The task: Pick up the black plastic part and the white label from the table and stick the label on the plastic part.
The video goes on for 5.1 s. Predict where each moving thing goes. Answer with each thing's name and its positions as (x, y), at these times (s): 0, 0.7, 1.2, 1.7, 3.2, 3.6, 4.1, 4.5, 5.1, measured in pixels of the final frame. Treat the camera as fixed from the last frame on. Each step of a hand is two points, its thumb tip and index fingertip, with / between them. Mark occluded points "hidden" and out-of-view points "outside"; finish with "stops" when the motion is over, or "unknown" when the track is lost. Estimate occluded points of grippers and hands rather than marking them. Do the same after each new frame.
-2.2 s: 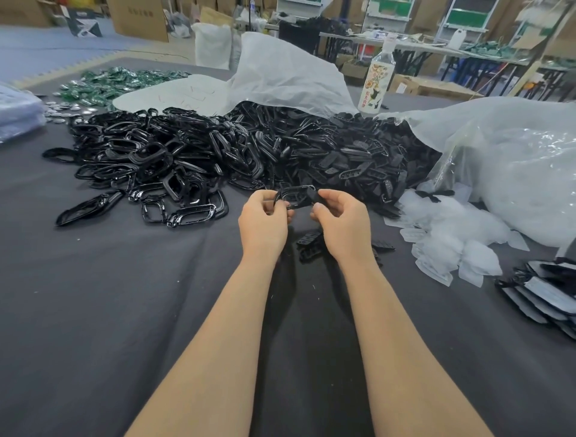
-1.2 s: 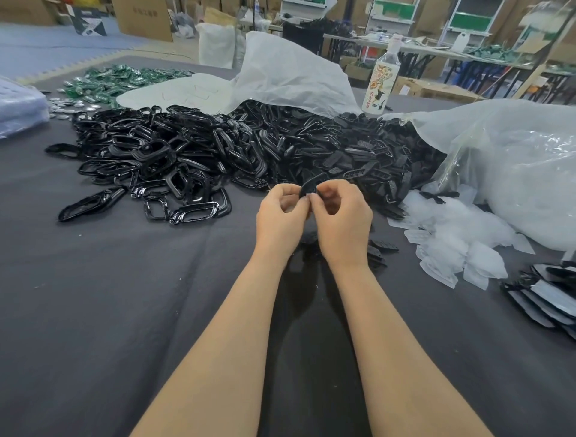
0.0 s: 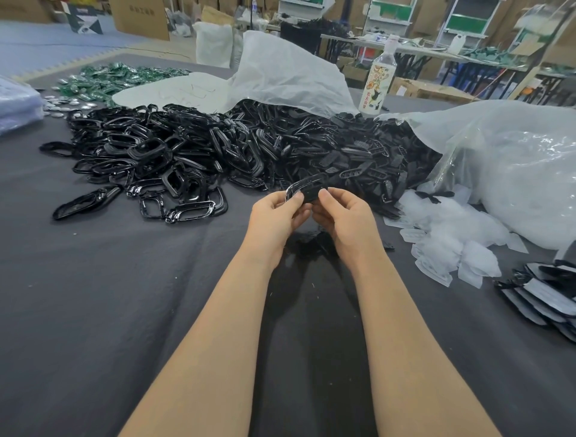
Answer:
glossy black plastic frame: (306, 187) (305, 191) (308, 196) (311, 198) (298, 194) (301, 194) (314, 196) stops
translucent white label: hidden hidden hidden hidden (351, 207) (322, 188) (319, 195) stops
left hand: (301, 196)/(307, 197) (297, 190)/(305, 196) (303, 198)/(310, 200) (301, 198)/(308, 198) (285, 194)/(284, 186) (290, 193)/(289, 183) (300, 194)/(309, 183) (298, 195)/(307, 186) (299, 200)/(310, 191)
right hand: (319, 192)/(314, 190) (317, 188)/(312, 192) (322, 191)/(321, 196) (324, 194)/(325, 193) (362, 206)/(356, 207) (334, 189)/(333, 186) (332, 189)/(332, 190) (333, 186)/(336, 187) (337, 185)/(339, 185)

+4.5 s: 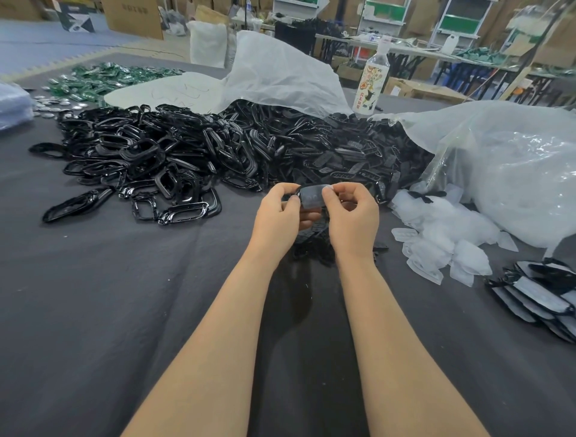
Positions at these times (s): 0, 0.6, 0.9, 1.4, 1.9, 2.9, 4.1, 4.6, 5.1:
left hand: (292, 196)/(300, 186) (293, 201)/(304, 191) (294, 201)/(307, 193) (300, 194)/(302, 189) (299, 199)/(299, 188) (304, 193)/(301, 191) (294, 195)/(295, 191) (300, 197)/(301, 193) (297, 192)/(297, 189)
right hand: (326, 187)/(329, 188) (330, 185)/(332, 186) (329, 185)/(331, 186) (325, 188)/(327, 189) (325, 191)/(323, 188) (322, 191)/(317, 193) (322, 199)/(310, 191) (319, 200)/(316, 194) (317, 191)/(319, 185)

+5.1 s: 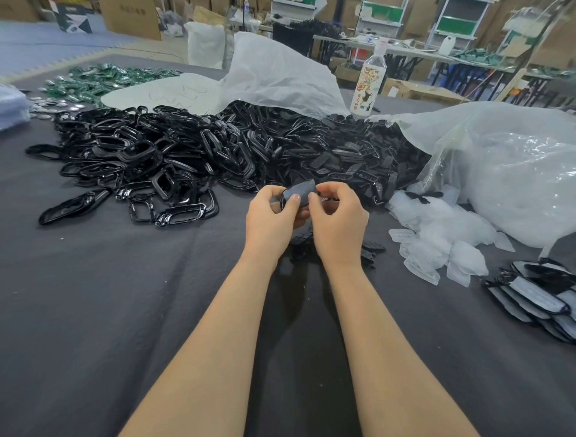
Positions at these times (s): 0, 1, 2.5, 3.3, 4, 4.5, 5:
glossy black plastic frame: (299, 195) (300, 194) (304, 201) stops
translucent white label: (300, 193) (300, 192) (305, 201) (305, 200) (307, 202) (305, 203) (306, 207)
left hand: (295, 194)/(294, 191) (297, 194)/(294, 194) (300, 204)/(298, 197) (297, 203)/(297, 195) (294, 207)/(298, 195) (293, 200)/(299, 192) (299, 202)/(307, 196)
right hand: (314, 192)/(316, 186) (311, 189)/(317, 182) (321, 192)/(315, 193) (316, 200)/(310, 198) (320, 198)/(319, 197) (309, 194)/(311, 194) (304, 200)/(307, 197)

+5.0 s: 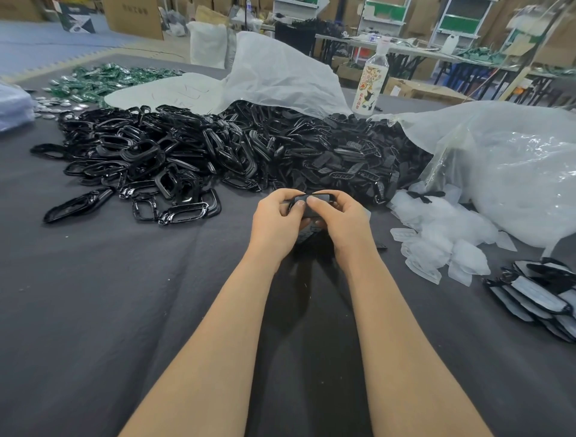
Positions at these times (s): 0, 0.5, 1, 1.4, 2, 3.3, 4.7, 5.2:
right hand: (306, 199)/(308, 196) (321, 198)/(313, 192) (315, 199)/(312, 193) (315, 203)/(310, 197) (309, 201)/(311, 195) (316, 208)/(310, 203) (321, 196)/(317, 198) (321, 200)/(317, 197)

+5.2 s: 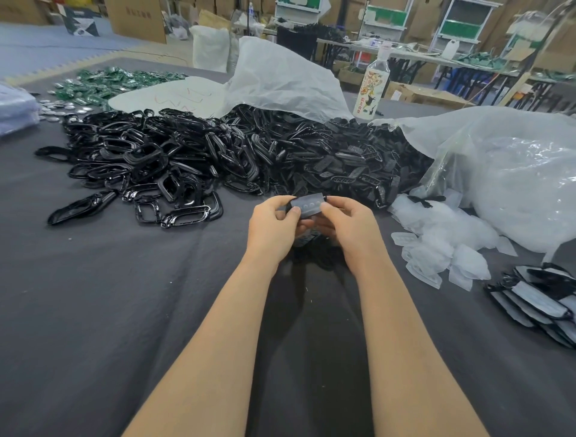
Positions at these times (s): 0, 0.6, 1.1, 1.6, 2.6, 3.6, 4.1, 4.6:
glossy black plastic frame: (307, 205) (309, 208) (309, 209) (309, 209) (305, 202) (294, 196) (306, 203) (291, 203)
translucent white label: (308, 205) (310, 207) (310, 209) (310, 209) (306, 201) (292, 200) (308, 203) (291, 200)
left hand: (296, 209)/(301, 198) (297, 210)/(302, 199) (298, 210)/(304, 198) (303, 212)/(306, 202) (299, 209)/(303, 201) (289, 203)/(291, 194) (300, 206)/(306, 198) (289, 202)/(289, 191)
right hand: (323, 204)/(319, 201) (325, 208)/(321, 204) (324, 205)/(322, 202) (320, 205)/(312, 205) (318, 199)/(319, 194) (303, 199)/(300, 195) (324, 198)/(322, 196) (302, 205)/(302, 202)

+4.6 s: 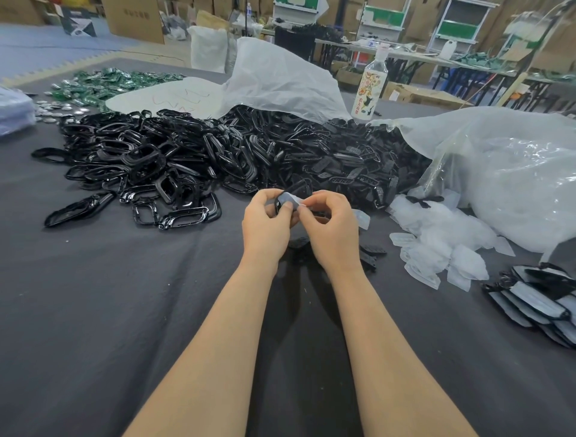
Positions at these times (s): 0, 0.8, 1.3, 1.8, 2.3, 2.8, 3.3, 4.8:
glossy black plastic frame: (290, 204) (303, 204) (296, 205) (307, 203) (308, 205) (301, 204) (299, 207) (303, 204)
translucent white label: (290, 201) (305, 203) (299, 202) (309, 204) (310, 205) (301, 204) stops
left hand: (287, 203)/(287, 192) (297, 208)/(301, 193) (290, 207)/(296, 193) (298, 205)/(306, 193) (303, 209)/(307, 197) (302, 206)/(308, 200) (299, 202)/(301, 197) (298, 207)/(312, 199)
right hand: (300, 206)/(301, 203) (323, 197)/(321, 195) (316, 200)/(314, 198) (323, 197)/(325, 200) (321, 206)/(320, 198) (315, 200)/(320, 192) (312, 200)/(313, 199) (309, 204)/(313, 200)

